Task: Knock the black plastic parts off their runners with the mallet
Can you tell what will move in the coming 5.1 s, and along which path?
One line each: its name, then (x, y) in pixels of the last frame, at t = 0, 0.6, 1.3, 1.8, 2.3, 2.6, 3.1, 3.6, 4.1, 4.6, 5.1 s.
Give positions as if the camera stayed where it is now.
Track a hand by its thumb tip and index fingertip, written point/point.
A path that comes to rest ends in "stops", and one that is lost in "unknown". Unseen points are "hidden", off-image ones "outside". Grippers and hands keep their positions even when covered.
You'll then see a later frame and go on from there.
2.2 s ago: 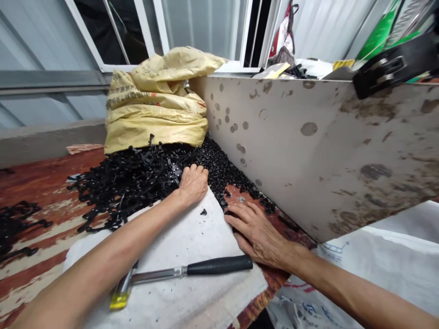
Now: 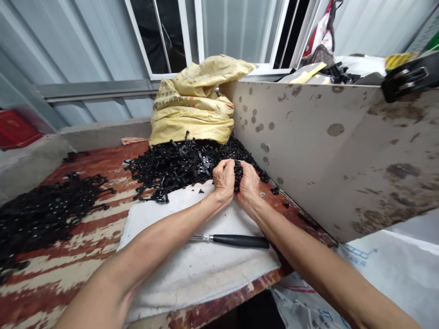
mallet with yellow tip and black grip: (213, 239) (213, 239) (213, 239) (213, 239) (213, 239) (213, 239) (213, 239) (213, 239) (230, 216) (227, 204) (228, 204)
handful of small black plastic parts: (237, 175) (214, 205) (212, 209) (212, 209) (212, 209) (212, 209) (212, 209) (212, 209) (212, 209) (209, 208) (207, 212)
left hand: (231, 162)/(235, 162) (206, 184)/(210, 185) (208, 186)/(210, 185) (206, 167)/(213, 167) (181, 181)/(187, 182) (162, 198)/(172, 198) (166, 215)/(174, 216) (175, 237)/(185, 235) (177, 214)/(175, 190) (198, 227)/(207, 221) (163, 252)/(170, 227)
right hand: (240, 159)/(238, 159) (210, 177)/(212, 172) (236, 185)/(232, 176) (232, 175)/(233, 168) (219, 170)/(219, 175) (193, 184)/(196, 189) (211, 165)/(213, 167) (239, 217)/(241, 225) (219, 221)/(224, 227) (218, 199)/(219, 200) (218, 200)/(220, 203)

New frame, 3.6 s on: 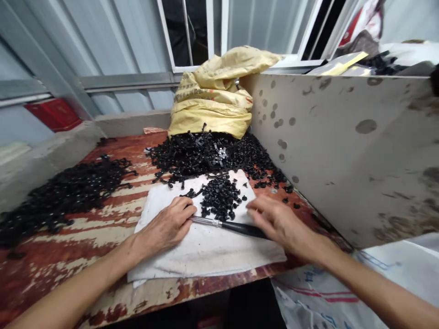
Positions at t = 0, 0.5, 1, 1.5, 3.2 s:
mallet with yellow tip and black grip: (223, 225) (239, 203) (237, 193) (237, 193) (232, 195)
left hand: (186, 217)/(195, 217) (190, 195)/(190, 174) (207, 211)/(216, 207) (176, 228)/(182, 209) (181, 237)/(181, 211)
right hand: (247, 206)/(248, 214) (228, 206)/(232, 212) (228, 188)/(229, 189) (228, 189)/(229, 192) (224, 194)/(226, 194)

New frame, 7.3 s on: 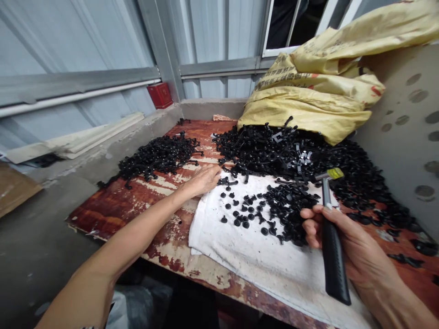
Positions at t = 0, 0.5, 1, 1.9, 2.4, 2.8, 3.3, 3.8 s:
mallet with yellow tip and black grip: hidden (353, 219) (261, 226) (243, 249) (245, 242) (260, 253) (263, 262) (264, 263)
branched black plastic runner: (226, 181) (224, 173) (228, 204) (218, 234) (199, 225) (204, 238) stops
left hand: (218, 175)/(221, 174) (216, 178)/(218, 178) (233, 207)/(227, 192) (226, 211)/(220, 221) (211, 211)/(200, 216) (212, 221)/(207, 230) (216, 224)/(209, 234) (215, 224)/(210, 235)

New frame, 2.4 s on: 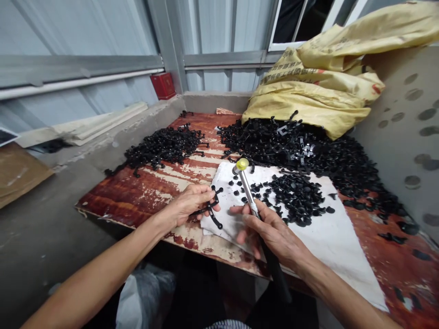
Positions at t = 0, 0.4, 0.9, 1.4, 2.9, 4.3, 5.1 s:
mallet with yellow tip and black grip: (257, 219) (271, 228) (273, 236) (273, 237) (271, 225) (286, 237) (286, 237)
branched black plastic runner: (211, 207) (215, 220) (216, 221) (216, 222) (239, 233) (234, 205) (234, 204)
left hand: (223, 194)/(212, 199) (223, 205)/(219, 212) (226, 208)/(221, 215) (226, 207)/(221, 216) (237, 220)/(230, 220) (237, 201)/(234, 201) (236, 200)/(234, 200)
right hand: (237, 211)/(241, 213) (259, 224)/(256, 231) (264, 235)/(255, 236) (265, 235)/(254, 238) (251, 216)/(257, 222) (280, 233)/(271, 235) (280, 233)/(271, 234)

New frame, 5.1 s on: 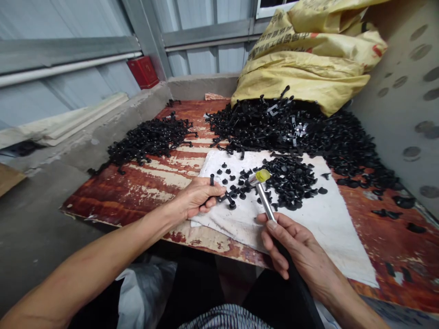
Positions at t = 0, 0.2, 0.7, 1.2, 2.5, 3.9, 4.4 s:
mallet with yellow tip and black grip: (273, 224) (273, 225) (262, 224) (269, 228) (266, 220) (269, 220) (268, 217)
left hand: (224, 190)/(221, 190) (224, 190)/(219, 189) (224, 192)/(219, 191) (219, 191)/(213, 191) stops
right hand: (265, 221)/(259, 222) (266, 222)/(259, 225) (260, 230)/(256, 233) (264, 232)/(262, 244) (259, 217)/(256, 223) (261, 223)/(255, 225) (259, 217)/(255, 232)

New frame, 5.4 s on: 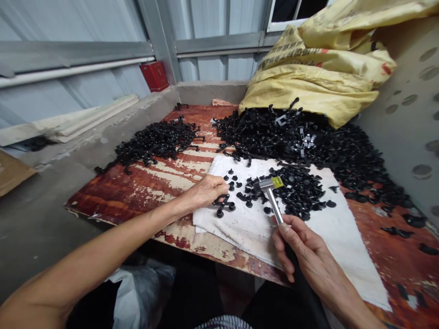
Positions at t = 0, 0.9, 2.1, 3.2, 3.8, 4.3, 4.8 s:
mallet with yellow tip and black grip: (281, 226) (281, 226) (268, 207) (252, 212) (269, 208) stops
branched black plastic runner: (223, 203) (222, 200) (221, 204) (225, 203) (224, 189) stops
left hand: (228, 188)/(224, 197) (226, 187)/(220, 196) (225, 189)/(219, 196) (229, 192)/(221, 202) (221, 182)/(218, 188) stops
right hand: (277, 220)/(273, 227) (278, 221)/(272, 227) (262, 210)/(251, 185) (236, 200)/(240, 210) (255, 199)/(254, 211) stops

